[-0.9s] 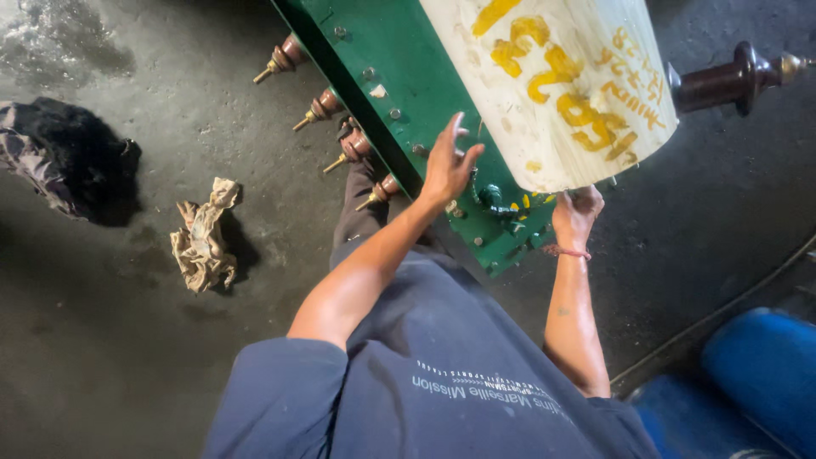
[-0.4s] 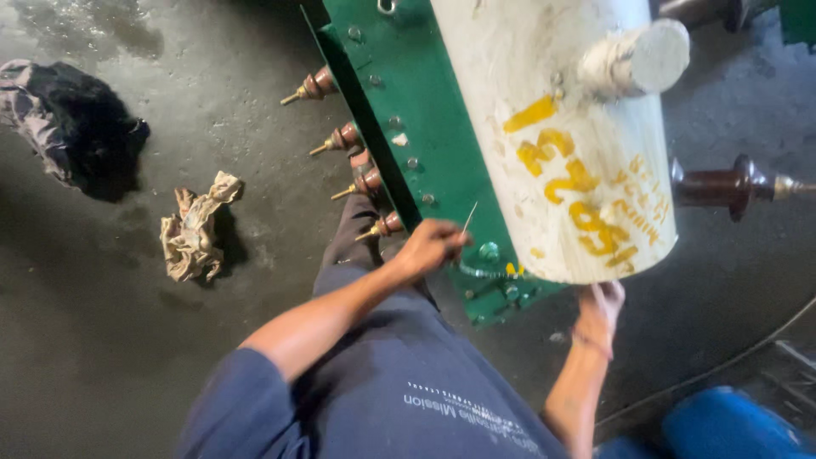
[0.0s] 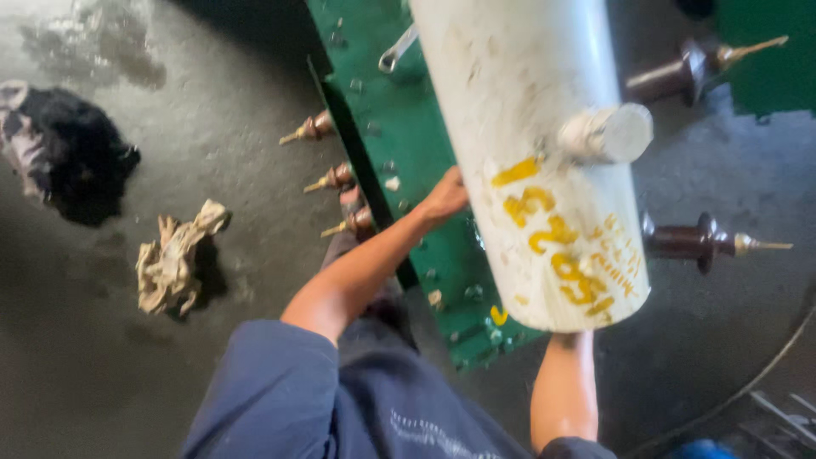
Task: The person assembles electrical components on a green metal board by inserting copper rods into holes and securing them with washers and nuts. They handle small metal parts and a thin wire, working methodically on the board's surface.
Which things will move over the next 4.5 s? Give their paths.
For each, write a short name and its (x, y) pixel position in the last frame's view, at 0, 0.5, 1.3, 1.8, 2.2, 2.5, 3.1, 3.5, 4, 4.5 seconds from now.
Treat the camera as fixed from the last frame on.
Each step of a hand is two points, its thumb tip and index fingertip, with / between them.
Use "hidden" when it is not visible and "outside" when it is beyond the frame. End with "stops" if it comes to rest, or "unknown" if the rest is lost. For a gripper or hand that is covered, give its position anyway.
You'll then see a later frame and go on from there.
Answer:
thin metal wire: hidden hidden hidden (480, 233) (486, 227) (492, 229) (487, 224) (495, 220) hidden hidden
left hand: (495, 186)/(503, 174) (540, 173)/(547, 163) (472, 194)/(478, 184) (478, 232)/(478, 222) (487, 225)/(492, 219) (490, 236)/(492, 233) (499, 219)/(498, 230) (499, 227)/(500, 222) (499, 227)/(497, 214) (505, 204)/(487, 212)
right hand: (567, 221)/(562, 224) (553, 209)/(552, 208) (549, 247)/(557, 234) (478, 226)/(477, 218) (474, 230)/(474, 227) (489, 227)/(480, 237) (502, 205)/(497, 209) (505, 214)/(524, 204) (505, 217)/(524, 199) (507, 191)/(506, 183)

